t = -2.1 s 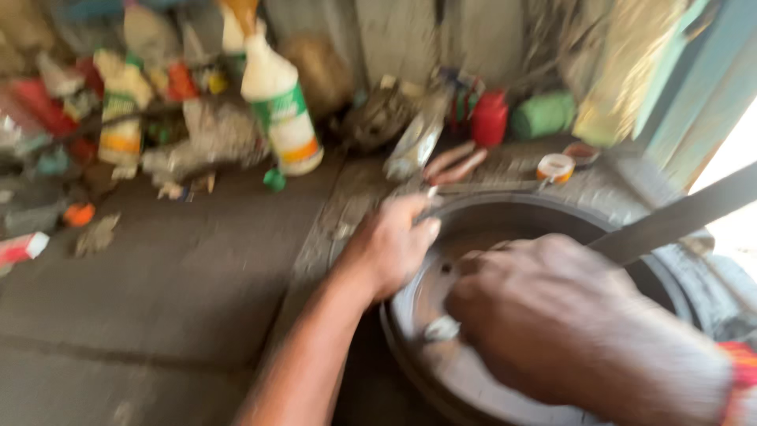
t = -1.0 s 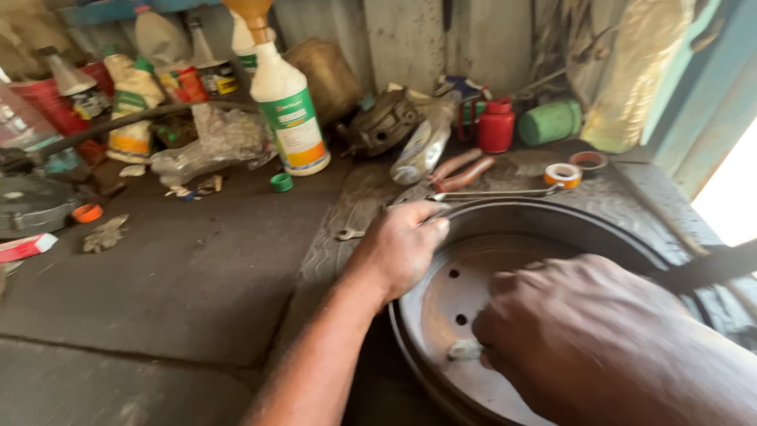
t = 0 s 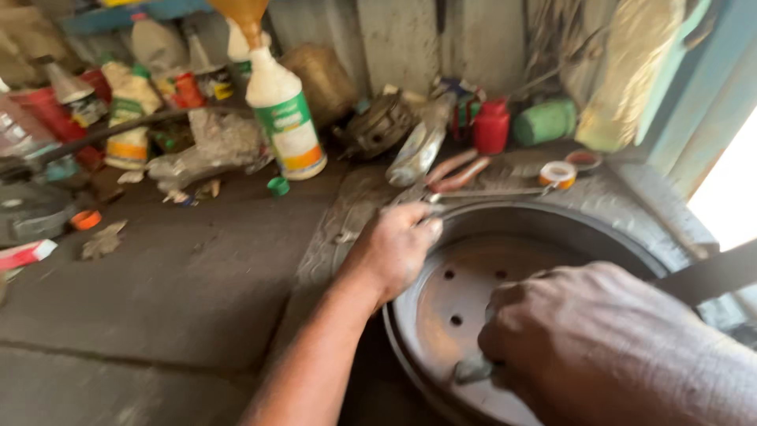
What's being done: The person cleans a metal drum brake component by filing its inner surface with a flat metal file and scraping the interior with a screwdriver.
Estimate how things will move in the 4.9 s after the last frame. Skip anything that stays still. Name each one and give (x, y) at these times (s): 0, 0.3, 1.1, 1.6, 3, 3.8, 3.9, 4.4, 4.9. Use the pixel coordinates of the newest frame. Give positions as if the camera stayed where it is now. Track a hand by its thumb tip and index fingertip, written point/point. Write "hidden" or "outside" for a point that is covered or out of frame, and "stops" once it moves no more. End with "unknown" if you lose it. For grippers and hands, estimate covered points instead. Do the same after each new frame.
long flat metal file: (698, 280) (687, 262) (673, 254) (651, 253) (702, 245) (671, 266) (671, 251) (649, 257) (651, 253)
left hand: (435, 225)/(436, 224) (437, 220)/(448, 216) (444, 217)/(448, 218) (440, 220)/(448, 214) (436, 225)/(442, 220) (436, 223)/(444, 221) (437, 226)/(441, 216) (440, 224)/(447, 218) (439, 223)/(439, 231)
right hand: (483, 378)/(513, 365) (499, 357)/(525, 355) (487, 342)/(497, 335) (480, 331)/(485, 328) (501, 338)/(496, 316) (498, 345)/(502, 336) (490, 337)/(483, 318) (478, 340)/(477, 326) (481, 325)/(474, 308)

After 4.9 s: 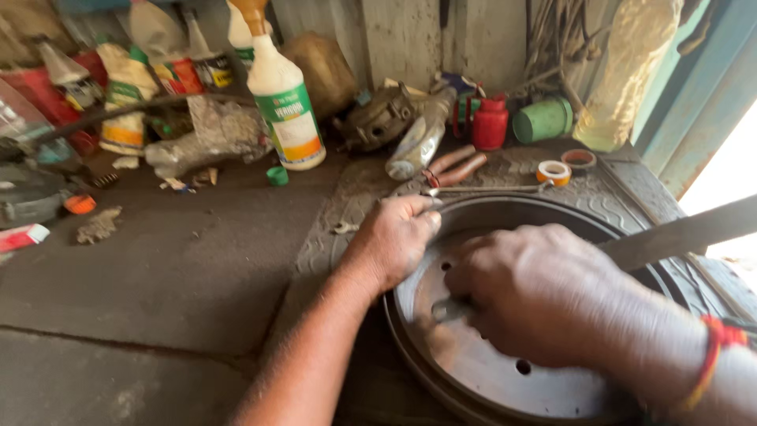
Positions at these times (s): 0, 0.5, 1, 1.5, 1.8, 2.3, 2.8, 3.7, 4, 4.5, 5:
long flat metal file: (639, 250) (650, 247) (631, 253) (629, 258) (620, 258) (642, 267) (640, 267) (733, 295) (717, 286) (696, 294) (650, 272)
right hand: (475, 317)/(469, 301) (472, 308)/(482, 294) (467, 321)/(460, 309) (454, 320)/(456, 310) (459, 314)/(455, 305) (464, 304)/(456, 296) (477, 294)/(465, 288) (499, 309)/(452, 274) (508, 346)/(489, 340) (512, 346)/(505, 352) (500, 328)/(505, 337)

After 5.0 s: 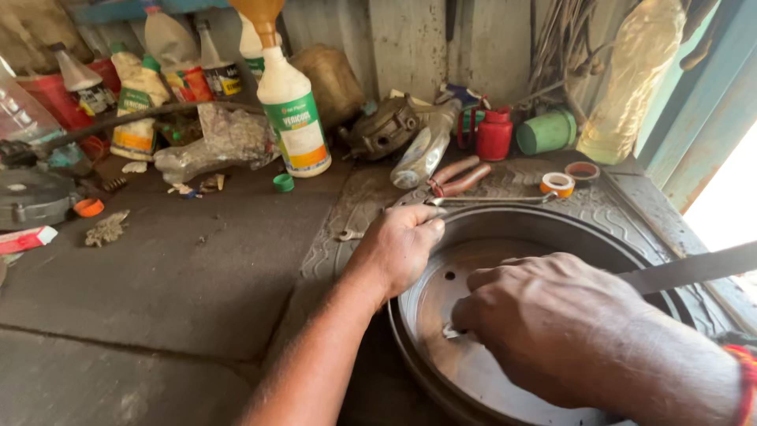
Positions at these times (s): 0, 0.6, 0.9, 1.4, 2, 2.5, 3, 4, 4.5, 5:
long flat metal file: (656, 278) (658, 279) (651, 278) (644, 276) (645, 277) (658, 306) (644, 284) (644, 298) (666, 308) (669, 309)
left hand: (443, 220)/(445, 216) (439, 224)/(436, 232) (438, 219)/(432, 233) (433, 221)/(437, 218) (434, 219)/(438, 228) (433, 219)/(434, 231) (434, 213)/(438, 212) (431, 216)/(433, 221) (428, 216)/(426, 234) (427, 216)/(432, 226)
right hand: (506, 332)/(510, 340) (485, 338)/(481, 334) (478, 333)/(474, 326) (459, 321)/(445, 318) (460, 321)/(444, 308) (468, 331)/(458, 323) (452, 306)/(430, 298) (451, 318)/(428, 300) (472, 330)/(454, 317) (484, 340)/(456, 323)

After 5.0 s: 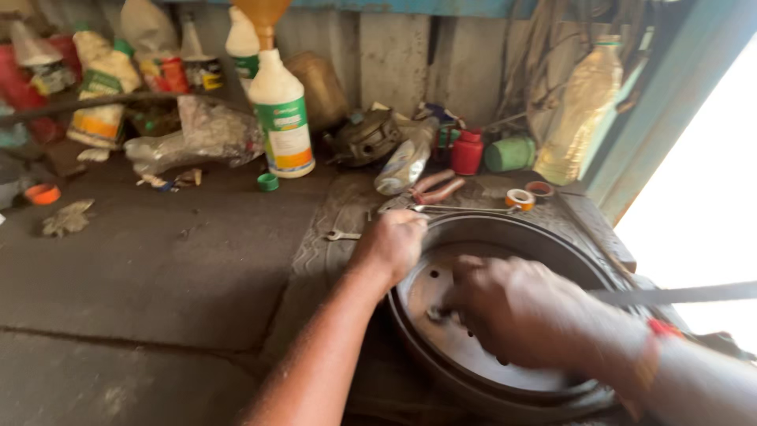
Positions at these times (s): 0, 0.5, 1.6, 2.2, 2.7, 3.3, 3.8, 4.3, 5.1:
long flat metal file: (617, 297) (607, 276) (602, 282) (610, 285) (645, 306) (646, 293) (632, 295) (610, 276) (630, 286)
right hand: (474, 326)/(449, 312) (461, 290)/(446, 281) (456, 297)/(441, 283) (455, 300)/(442, 290) (488, 330)/(448, 320) (486, 312)/(473, 299) (469, 317)/(454, 303) (473, 286)/(455, 278) (469, 280)/(464, 254)

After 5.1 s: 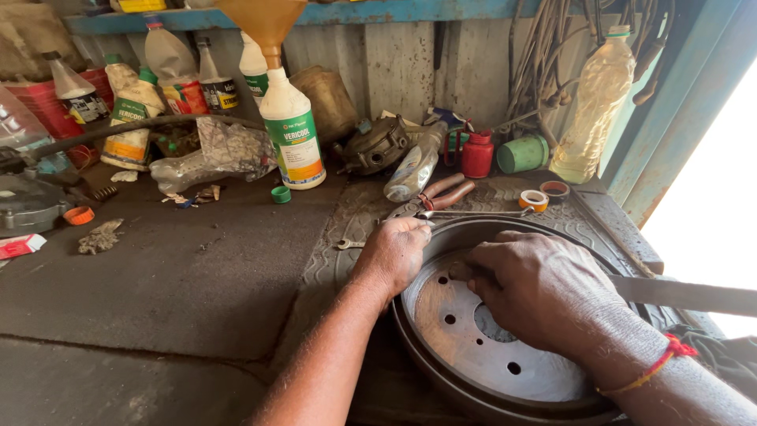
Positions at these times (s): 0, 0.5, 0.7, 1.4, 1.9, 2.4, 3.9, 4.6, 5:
long flat metal file: (641, 290) (631, 296) (617, 272) (599, 291) (605, 291) (606, 306) (615, 299) (622, 263) (627, 274)
right hand: (472, 287)/(468, 261) (478, 307)/(468, 292) (490, 286)/(462, 269) (445, 288)/(445, 278) (452, 295)/(440, 281) (441, 316)/(440, 301) (441, 339)/(447, 325) (459, 258)/(442, 211) (468, 310)/(457, 286)

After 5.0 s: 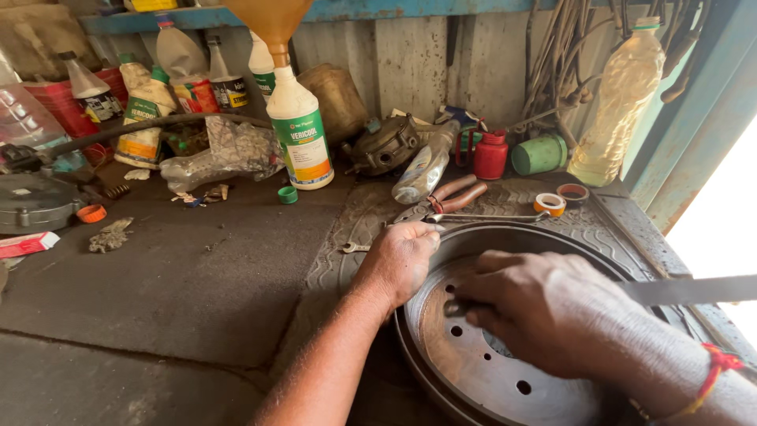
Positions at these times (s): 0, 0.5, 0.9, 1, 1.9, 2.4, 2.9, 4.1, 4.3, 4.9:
long flat metal file: (651, 292) (659, 317) (654, 303) (644, 310) (644, 313) (656, 327) (651, 324) (682, 310) (679, 304) (671, 282)
left hand: (437, 235)/(439, 250) (438, 237)/(434, 254) (438, 234)/(440, 234) (437, 234)/(440, 232) (438, 229)/(436, 243) (435, 233)/(435, 248) (438, 232)/(441, 237) (435, 237)/(435, 251) (434, 235)/(436, 240) (438, 235)/(441, 235)
right hand: (475, 324)/(464, 297) (473, 343)/(469, 328) (470, 316)/(466, 308) (465, 333)/(462, 321) (463, 317)/(469, 298) (451, 321)/(453, 298) (447, 324)/(449, 308) (486, 318)/(452, 285) (485, 318)/(453, 282) (487, 289)/(486, 277)

